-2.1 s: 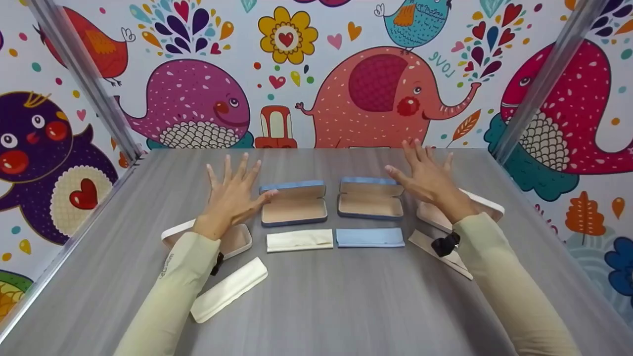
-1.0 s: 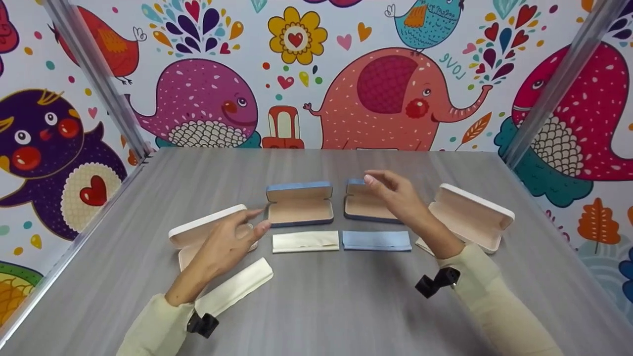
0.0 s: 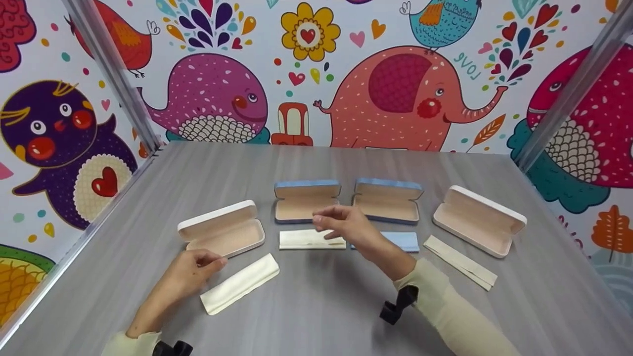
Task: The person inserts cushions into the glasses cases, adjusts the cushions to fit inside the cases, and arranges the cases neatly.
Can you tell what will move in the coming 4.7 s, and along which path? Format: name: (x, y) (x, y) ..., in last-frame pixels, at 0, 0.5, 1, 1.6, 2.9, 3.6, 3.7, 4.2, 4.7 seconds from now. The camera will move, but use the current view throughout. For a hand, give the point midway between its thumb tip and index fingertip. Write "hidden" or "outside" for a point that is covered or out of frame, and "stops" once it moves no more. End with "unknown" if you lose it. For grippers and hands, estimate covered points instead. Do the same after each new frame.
cream folded cloth cushion: (240, 284) (240, 284) (241, 283) (241, 283) (235, 265) (230, 250) (228, 248) (225, 242) (225, 241)
left hand: (225, 267) (212, 286) (212, 297) (210, 300) (206, 276) (197, 261) (197, 258) (196, 254) (196, 252)
right hand: (312, 223) (283, 249) (270, 259) (265, 264) (265, 253) (261, 239) (260, 238) (256, 232) (256, 230)

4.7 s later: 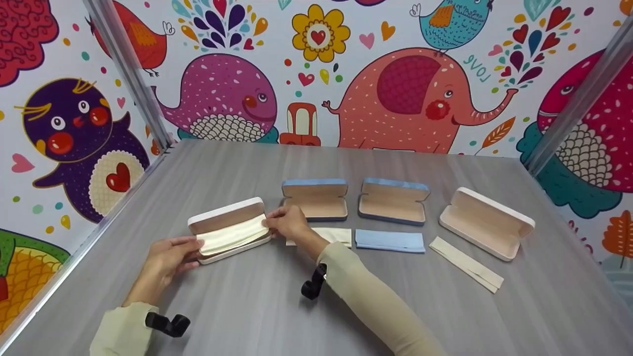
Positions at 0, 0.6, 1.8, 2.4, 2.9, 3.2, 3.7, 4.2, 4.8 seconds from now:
left hand: (205, 247) (205, 249) (203, 251) (193, 247) (179, 229) (187, 228) (192, 230) stops
right hand: (263, 227) (264, 230) (265, 230) (268, 212) (260, 203) (256, 203) (255, 205) (257, 209) (255, 213)

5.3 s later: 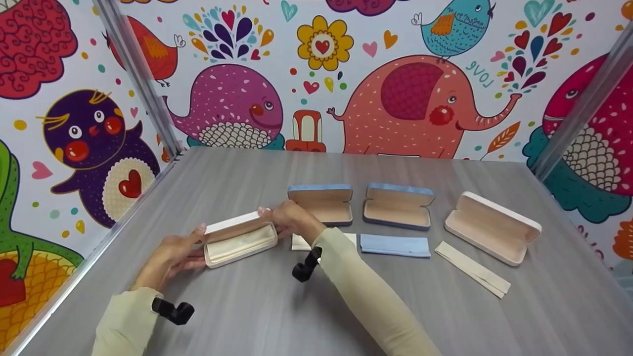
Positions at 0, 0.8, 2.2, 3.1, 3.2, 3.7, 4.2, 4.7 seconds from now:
left hand: (202, 238) (201, 242) (207, 249) (208, 254) stops
right hand: (260, 220) (263, 223) (266, 228) (267, 233) stops

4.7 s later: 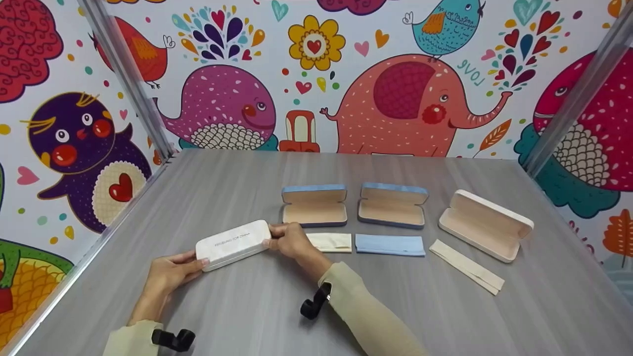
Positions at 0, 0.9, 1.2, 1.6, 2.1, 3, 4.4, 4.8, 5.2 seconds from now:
left hand: (203, 262) (193, 246) (203, 243) (227, 235) (254, 236) (290, 238) (294, 240) (294, 248) (298, 246)
right hand: (263, 239) (261, 226) (265, 223) (279, 222) (305, 222) (341, 225) (345, 237) (345, 241) (345, 243)

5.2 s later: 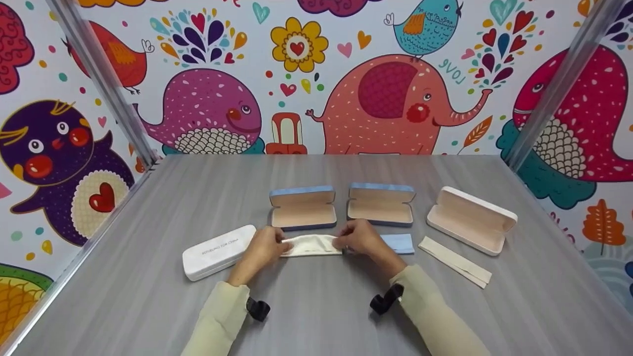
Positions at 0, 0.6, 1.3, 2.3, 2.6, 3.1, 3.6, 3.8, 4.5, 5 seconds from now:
cream folded cloth cushion: (312, 245) (312, 237) (311, 234) (304, 233) (304, 228) (304, 219) stops
left hand: (289, 250) (289, 239) (288, 237) (279, 234) (276, 228) (274, 221) stops
right hand: (336, 245) (341, 234) (333, 231) (334, 230) (336, 226) (333, 216) (331, 210) stops

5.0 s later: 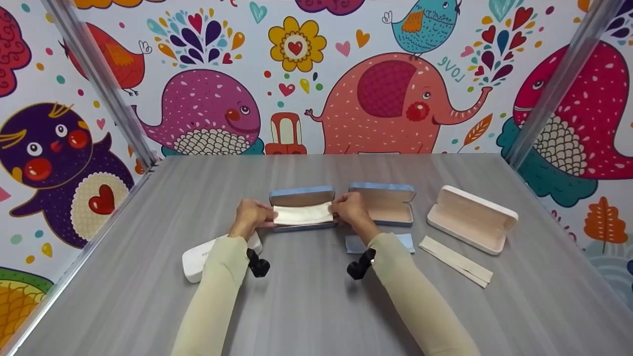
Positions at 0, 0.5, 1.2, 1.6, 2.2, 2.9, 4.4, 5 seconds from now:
left hand: (275, 218) (274, 220) (273, 218) (268, 214) (264, 199) (271, 201) (274, 220) (273, 219)
right hand: (330, 212) (330, 214) (329, 213) (332, 211) (337, 188) (330, 193) (330, 213) (328, 212)

